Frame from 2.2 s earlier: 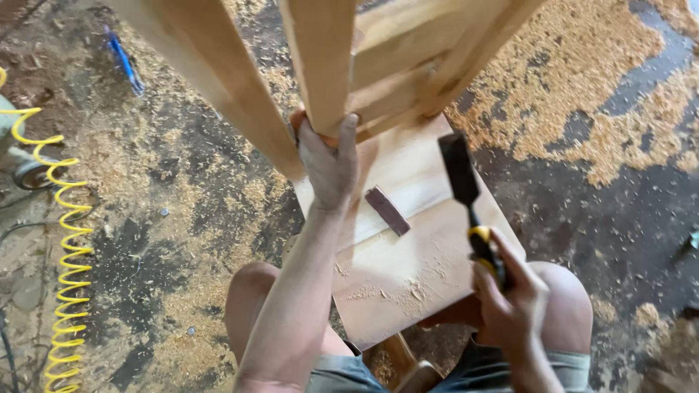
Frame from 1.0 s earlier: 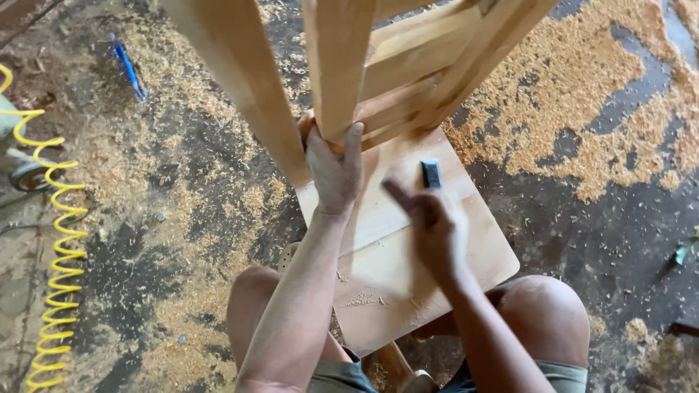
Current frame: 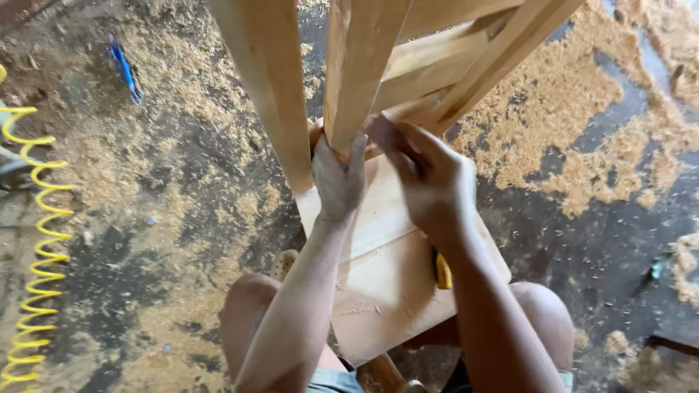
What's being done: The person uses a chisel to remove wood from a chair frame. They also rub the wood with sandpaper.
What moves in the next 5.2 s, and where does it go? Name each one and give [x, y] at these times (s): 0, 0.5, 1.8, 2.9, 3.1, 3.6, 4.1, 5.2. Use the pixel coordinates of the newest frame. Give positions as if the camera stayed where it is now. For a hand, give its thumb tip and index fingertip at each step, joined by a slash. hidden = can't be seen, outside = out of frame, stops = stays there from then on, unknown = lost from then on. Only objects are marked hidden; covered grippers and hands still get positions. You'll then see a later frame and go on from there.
folded reddish-brown sandpaper: [391, 140] [445, 95] [449, 106] [446, 102] [451, 118] [440, 106] [481, 175] [402, 127]
left hand: [361, 131]/[333, 118] [358, 131]/[331, 116] [354, 134]/[336, 123] [354, 140]/[331, 128] [357, 137]/[338, 126] [357, 137]/[334, 128] [356, 137]/[333, 126] [343, 140]/[340, 126]
right hand: [401, 129]/[401, 123] [440, 80]/[455, 111] [442, 82]/[454, 107] [441, 89]/[453, 106] [450, 96]/[459, 123] [436, 87]/[445, 104] [487, 188]/[491, 212] [384, 153]/[377, 126]

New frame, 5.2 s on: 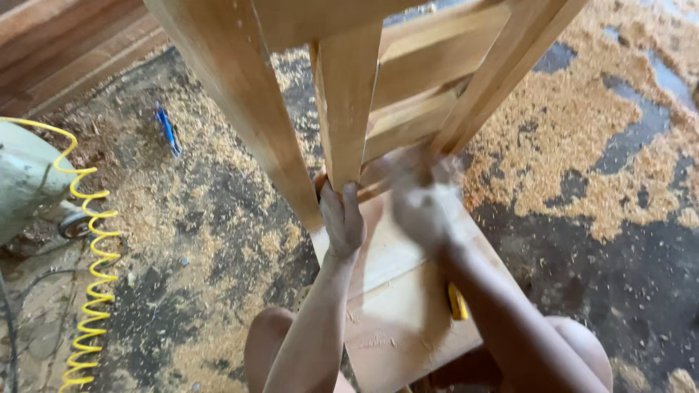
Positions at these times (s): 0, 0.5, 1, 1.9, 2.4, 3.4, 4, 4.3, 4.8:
folded reddish-brown sandpaper: [400, 171] [417, 166] [417, 171] [399, 161] [436, 133] [400, 133] [436, 115] [391, 144] [493, 297]
left hand: [347, 185]/[345, 173] [349, 184]/[352, 180] [349, 187]/[346, 178] [347, 184]/[349, 178] [349, 180]/[350, 176] [350, 176]/[350, 172] [349, 181]/[345, 171] [353, 187]/[351, 179] [381, 200]/[343, 175]
right hand: [384, 196]/[376, 172] [399, 190]/[387, 165] [398, 191]/[388, 169] [405, 176]/[394, 156] [460, 150]/[440, 118] [425, 138]/[405, 118] [441, 136]/[416, 111] [424, 150]/[411, 120] [507, 313]/[497, 291]

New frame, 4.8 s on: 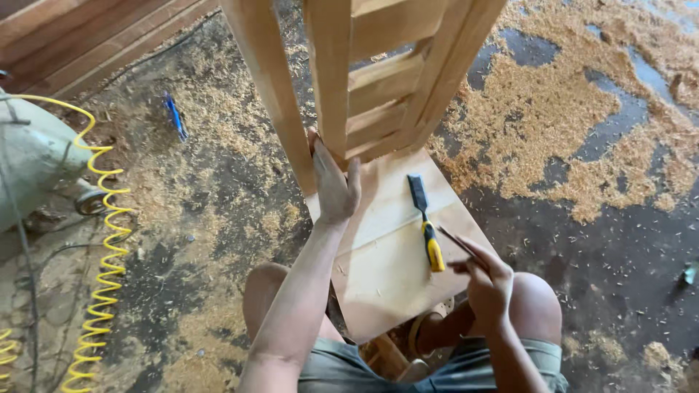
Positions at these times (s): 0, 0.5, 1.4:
folded reddish-brown sandpaper: [458, 243] [488, 238] [432, 251]
left hand: [352, 158]/[318, 137] [414, 230]/[390, 197] [432, 258]/[424, 236]
right hand: [470, 256]/[461, 238] [492, 247]/[489, 229] [442, 241]/[440, 236]

